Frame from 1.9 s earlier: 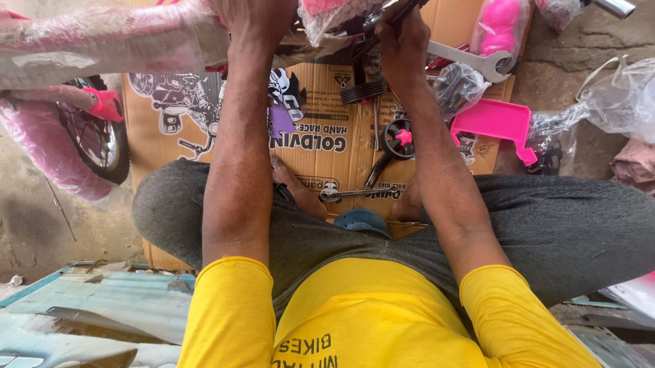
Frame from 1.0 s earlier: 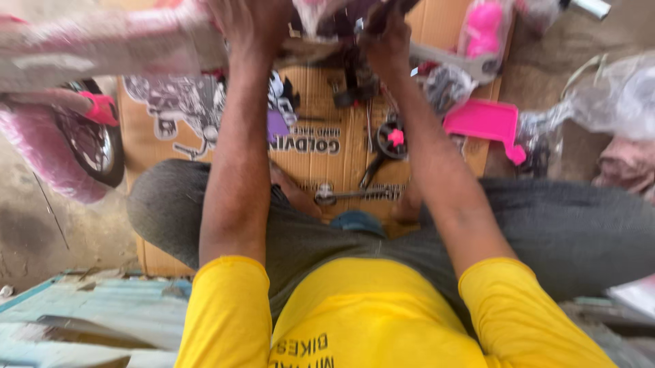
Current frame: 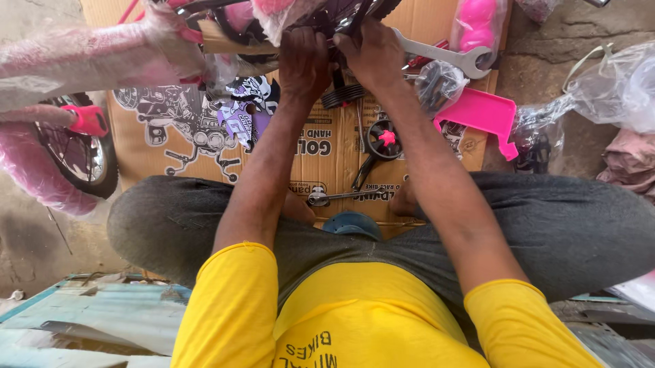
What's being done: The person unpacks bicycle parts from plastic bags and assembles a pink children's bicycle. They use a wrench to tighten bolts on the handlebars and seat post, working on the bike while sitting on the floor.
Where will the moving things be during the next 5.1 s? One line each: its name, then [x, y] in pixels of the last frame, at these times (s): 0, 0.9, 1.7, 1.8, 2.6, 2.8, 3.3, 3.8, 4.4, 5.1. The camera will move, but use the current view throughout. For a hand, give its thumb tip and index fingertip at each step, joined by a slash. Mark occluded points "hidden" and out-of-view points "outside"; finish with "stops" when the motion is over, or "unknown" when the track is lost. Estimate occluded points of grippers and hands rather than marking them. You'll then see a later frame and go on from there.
black training wheel with bracket: [342, 94] [342, 97] [347, 96] [347, 94] [334, 100] stops
left hand: [337, 60]/[320, 46] [330, 49]/[326, 41] [337, 64]/[325, 50] stops
right hand: [339, 41]/[355, 32] [338, 47]/[340, 44] [385, 97]/[383, 89] [385, 94]/[388, 86] [334, 61]/[333, 62] [335, 59]/[340, 56] [338, 58]/[343, 54] [342, 55]/[338, 65] [335, 57]/[342, 54] [340, 56]/[343, 54]

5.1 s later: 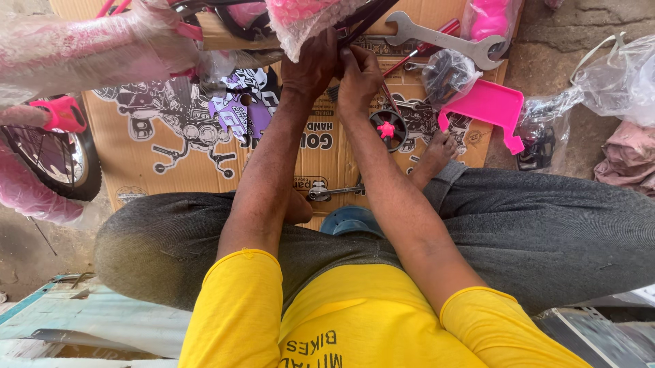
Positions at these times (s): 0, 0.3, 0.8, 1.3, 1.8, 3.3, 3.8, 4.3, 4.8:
black training wheel with bracket: [333, 92] [332, 93] [334, 93] [336, 92] hidden hidden [358, 83] [356, 86] [353, 86]
slim metal socket wrench: [345, 190] [345, 190] [345, 190] [345, 190] [345, 190] [344, 186] [343, 123] [315, 152] [320, 150]
right hand: [345, 43]/[347, 40] [347, 43]/[347, 41] [345, 69]/[347, 50] [338, 66]/[347, 45] [340, 43]/[345, 42] [333, 186]/[332, 185] [337, 111]/[333, 106] [316, 155]/[303, 136] [314, 140]/[302, 128]

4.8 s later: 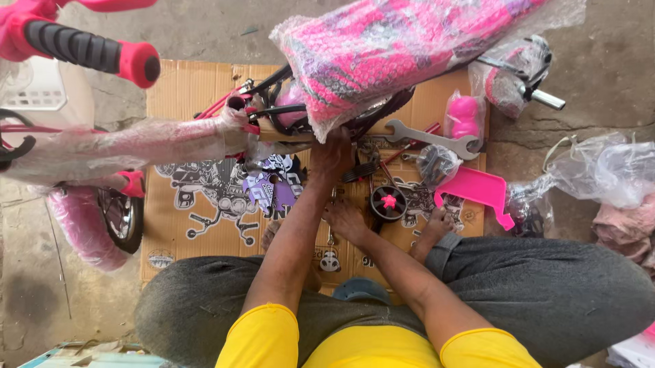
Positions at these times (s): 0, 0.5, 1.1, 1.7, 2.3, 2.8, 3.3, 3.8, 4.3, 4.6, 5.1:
slim metal socket wrench: [332, 223] [345, 213] [400, 155] [398, 141] [404, 137] [390, 145] [393, 152] [386, 150] [385, 147] [368, 146] [367, 143]
left hand: [357, 140]/[347, 124] [358, 142]/[346, 130] [357, 145]/[345, 134] [360, 157]/[346, 135] [358, 152]/[346, 135] [356, 152]/[347, 135] [364, 147]/[350, 119] [364, 139]/[351, 117] stops
right hand: [327, 216]/[317, 206] [335, 216]/[332, 212] [395, 146]/[387, 142] [403, 120]/[392, 112] [413, 114]/[396, 111] [372, 132]/[365, 139] [413, 131]/[400, 135] [397, 129]/[387, 127] [394, 124]/[386, 128] [364, 128]/[370, 126] [362, 129]/[366, 120]

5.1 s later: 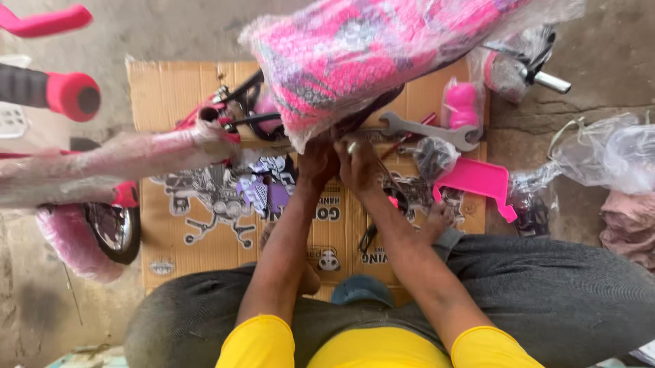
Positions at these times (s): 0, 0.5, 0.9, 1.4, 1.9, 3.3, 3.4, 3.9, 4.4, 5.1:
slim metal socket wrench: [351, 147] [366, 140] [372, 140] [377, 139] [381, 140] [380, 144] [383, 138] [385, 140] [384, 139] [378, 130]
right hand: [350, 128]/[353, 118] [379, 118]/[380, 111] [379, 121]/[378, 118] [389, 118]/[385, 113] [390, 118]/[384, 115] [380, 121]/[373, 121] [395, 117]/[387, 112] [395, 111]/[384, 108] [391, 115]/[383, 115] [373, 117]/[369, 118]

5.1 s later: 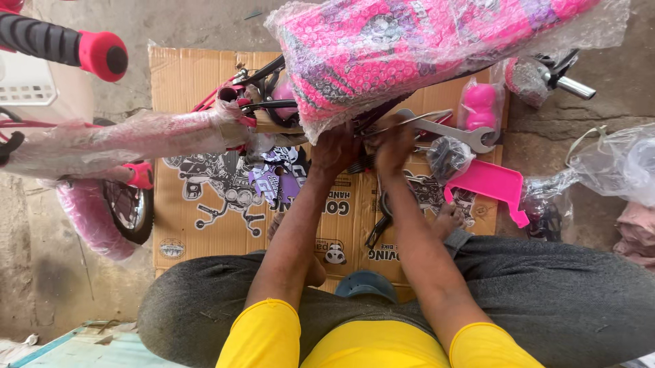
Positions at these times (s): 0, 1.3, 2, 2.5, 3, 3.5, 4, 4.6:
slim metal socket wrench: [393, 125] [404, 132] [407, 125] [400, 129] [402, 133] [397, 125] [401, 137] [408, 131]
right hand: [389, 111]/[384, 112] [412, 112]/[401, 109] [406, 112]/[399, 109] [404, 111]/[394, 111] [408, 115]/[399, 116] [389, 118]/[390, 115] [429, 116]/[415, 123] [407, 119]/[402, 118]

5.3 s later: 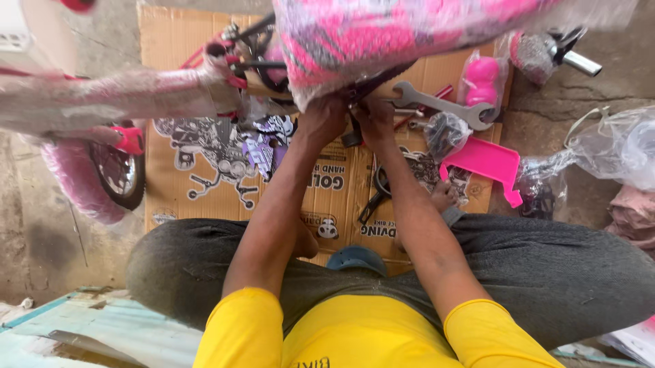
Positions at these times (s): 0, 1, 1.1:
slim metal socket wrench: [365, 107] [414, 92] [416, 92]
left hand: [346, 95]/[349, 95] [311, 59]/[284, 9] [314, 60]/[282, 24]
right hand: [351, 104]/[353, 98] [363, 105]/[369, 102] [363, 105]/[370, 100]

